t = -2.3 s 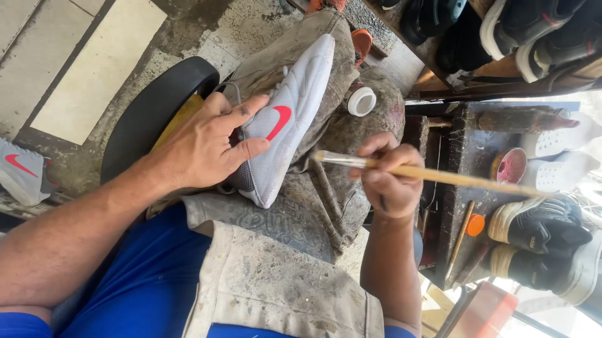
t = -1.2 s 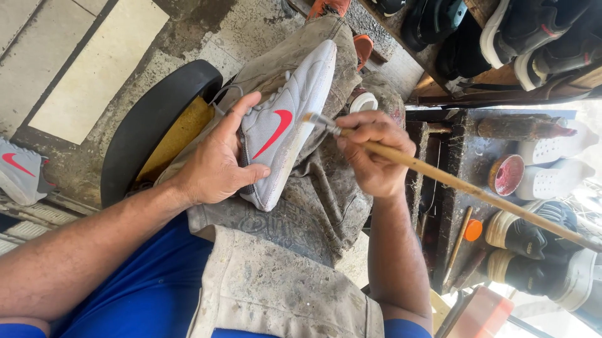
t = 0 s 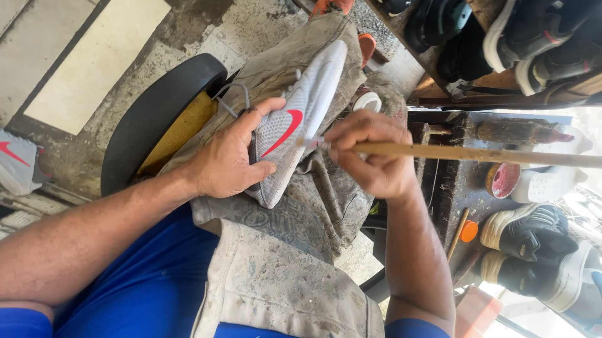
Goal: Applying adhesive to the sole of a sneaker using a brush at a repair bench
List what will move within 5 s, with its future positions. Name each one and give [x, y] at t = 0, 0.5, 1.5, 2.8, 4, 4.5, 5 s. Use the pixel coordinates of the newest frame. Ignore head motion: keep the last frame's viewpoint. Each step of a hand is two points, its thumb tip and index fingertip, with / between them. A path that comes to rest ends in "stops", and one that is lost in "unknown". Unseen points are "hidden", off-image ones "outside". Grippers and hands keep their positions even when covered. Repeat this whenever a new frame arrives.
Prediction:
grey sneaker with red swoosh: [295, 125] [298, 126] [300, 126] [298, 126] [291, 88] [280, 79] [300, 93]
long wooden-handled brush: [451, 153] [424, 150] [428, 171] [499, 100] [457, 143] [448, 164] [444, 159]
left hand: [273, 170]/[284, 102] [275, 170]/[288, 102] [277, 173]/[288, 101] [270, 173]/[286, 107] [258, 174]/[288, 91] [264, 153]/[291, 88] [260, 172]/[300, 110]
right hand: [332, 147]/[337, 152] [361, 137]/[364, 140] [346, 143]/[351, 146] [369, 89]/[385, 89] [379, 117]/[382, 113] [412, 161]/[407, 160] [363, 143]/[381, 138]

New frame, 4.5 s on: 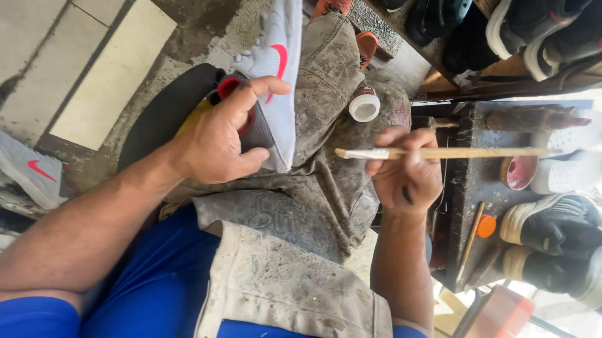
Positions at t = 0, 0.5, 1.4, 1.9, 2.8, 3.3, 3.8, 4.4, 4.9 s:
grey sneaker with red swoosh: [273, 80] [293, 93] [287, 87] [285, 110] [287, 107] [272, 92] [270, 92] [280, 90] [238, 76]
long wooden-handled brush: [447, 153] [441, 149] [438, 216] [422, 186] [433, 162] [460, 164] [457, 207] [467, 159] [482, 148]
left hand: [261, 153]/[284, 88] [259, 172]/[294, 109] [258, 163]/[292, 92] [235, 174]/[276, 115] [244, 175]/[285, 108] [269, 161]/[289, 62] [271, 144]/[277, 45] [273, 166]/[292, 71] [251, 119]/outside
right hand: [410, 153]/[404, 152] [358, 138]/[375, 131] [343, 189]/[353, 194] [326, 149]/[341, 151] [346, 162]/[358, 156] [369, 157]/[384, 153] [350, 168]/[378, 171] [368, 135]/[388, 138] [388, 120]/[397, 115]

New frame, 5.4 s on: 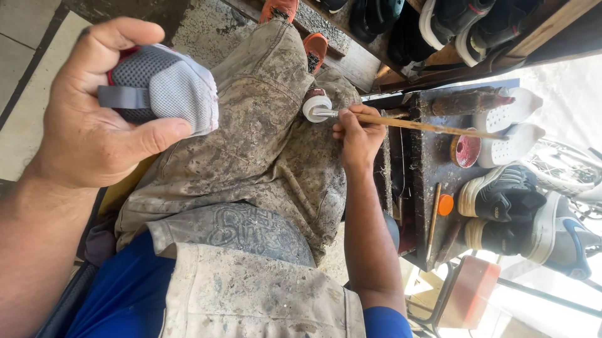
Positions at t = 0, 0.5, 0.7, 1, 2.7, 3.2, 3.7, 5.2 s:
grey sneaker with red swoosh: [169, 90] [177, 96] [189, 99] [198, 104] [164, 91] [193, 79] [217, 70] [235, 101]
long wooden-handled brush: [410, 125] [413, 125] [405, 124] [427, 140] [289, 55] [268, 56] [511, 147] [484, 181]
small white-rimmed adhesive jar: [317, 106] [317, 106] [317, 106] [317, 106] [321, 104] [310, 103] [323, 95] [323, 95]
left hand: [190, 128]/[157, 36] [194, 128]/[170, 54] [204, 129]/[187, 59] [212, 133]/[201, 76] [174, 140]/[152, 101] unknown
right hand: [343, 110]/[349, 109] [355, 103]/[361, 107] [357, 107]/[364, 111] [392, 130]/[387, 120] [310, 115]/[329, 80] [299, 115]/[317, 85] [461, 116]/[399, 117] [337, 160]/[366, 151]

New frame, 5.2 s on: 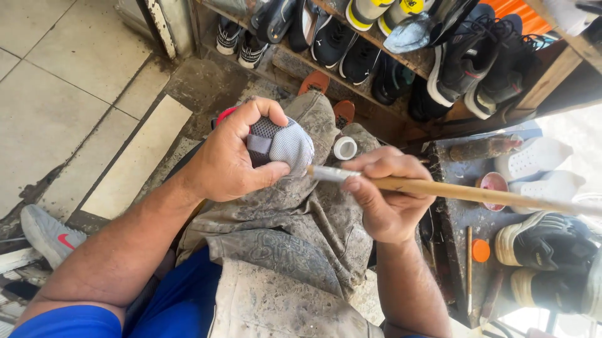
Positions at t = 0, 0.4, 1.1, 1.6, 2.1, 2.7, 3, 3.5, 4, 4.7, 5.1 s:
grey sneaker with red swoosh: [280, 146] [287, 131] [287, 136] [280, 122] [292, 142] [287, 153] [291, 158] [289, 157] [286, 155] [274, 150] [280, 154]
long wooden-handled brush: [453, 192] [472, 224] [479, 220] [468, 203] [455, 217] [417, 148] [410, 136] [406, 143] [430, 199] [411, 163] [421, 154]
left hand: [285, 166]/[283, 120] [297, 145]/[286, 100] [296, 157]/[285, 109] [279, 181]/[282, 149] [263, 197]/[245, 161] [262, 218]/[266, 206] [264, 216]/[270, 207] [261, 220]/[269, 210] [256, 210]/[263, 194] [281, 121]/[289, 78] [296, 125]/[303, 100]
right hand: [348, 181]/[367, 174] [347, 173]/[365, 178] [352, 169]/[371, 174] [354, 177]/[373, 177] [349, 171]/[366, 176] [358, 145]/[362, 146] [355, 144]/[358, 145] [349, 149]/[352, 150] [344, 205]/[360, 199] [352, 156]/[354, 151] [370, 148]/[376, 151]

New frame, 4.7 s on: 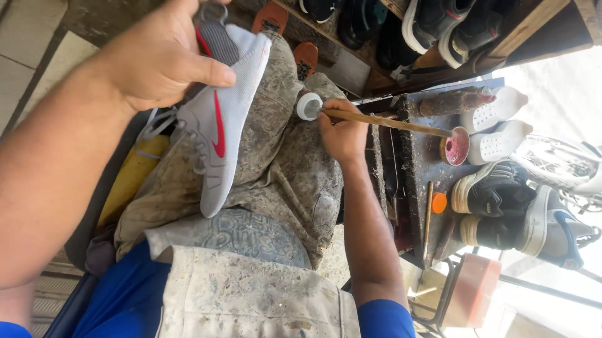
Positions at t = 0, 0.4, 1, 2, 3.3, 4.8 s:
grey sneaker with red swoosh: [226, 117] [236, 117] [258, 128] [233, 120] [252, 129] [248, 135]
long wooden-handled brush: [386, 122] [398, 112] [454, 136] [372, 123] [426, 124] [413, 120]
left hand: [232, 77]/[237, 11] [252, 79]/[259, 43] [282, 97]/[299, 55] [238, 90]/[249, 52] [272, 103]/[286, 65] [260, 97]/[278, 52]
right hand: [322, 114]/[324, 108] [342, 105]/[348, 108] [348, 97]/[365, 97] [299, 112]/[301, 114] [345, 108]/[360, 103] [323, 103]/[332, 106]

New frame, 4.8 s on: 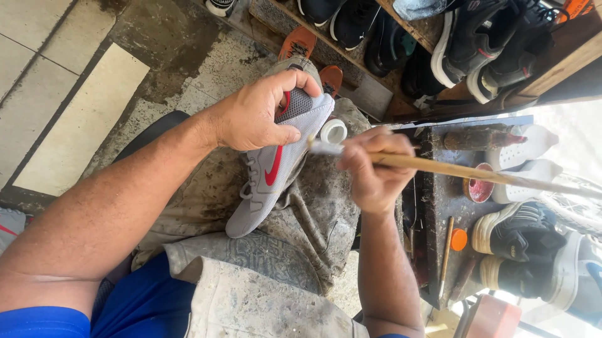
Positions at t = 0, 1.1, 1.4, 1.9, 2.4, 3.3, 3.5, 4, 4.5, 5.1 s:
grey sneaker with red swoosh: [277, 164] [275, 164] [269, 160] [263, 155] [265, 157] [262, 164] stops
long wooden-handled brush: [451, 169] [449, 151] [451, 168] [430, 153] [395, 171] [398, 155] [402, 163] [419, 155] [434, 107] [410, 139]
left hand: [293, 129]/[314, 87] [290, 133]/[315, 89] [278, 141]/[299, 93] [271, 140]/[294, 94] [273, 140]/[300, 97] [266, 142]/[300, 102] [265, 143]/[300, 103] [264, 146]/[300, 104] [269, 147]/[298, 102] [265, 142]/[299, 98]
right hand: [357, 142]/[366, 145] [347, 145]/[362, 146] [362, 143]/[372, 144] [353, 141]/[360, 138] [345, 159]/[334, 160] [311, 154]/[317, 156] [316, 153]/[319, 156] [323, 138]/[327, 142] [338, 105]/[346, 111] [326, 134]/[330, 139]

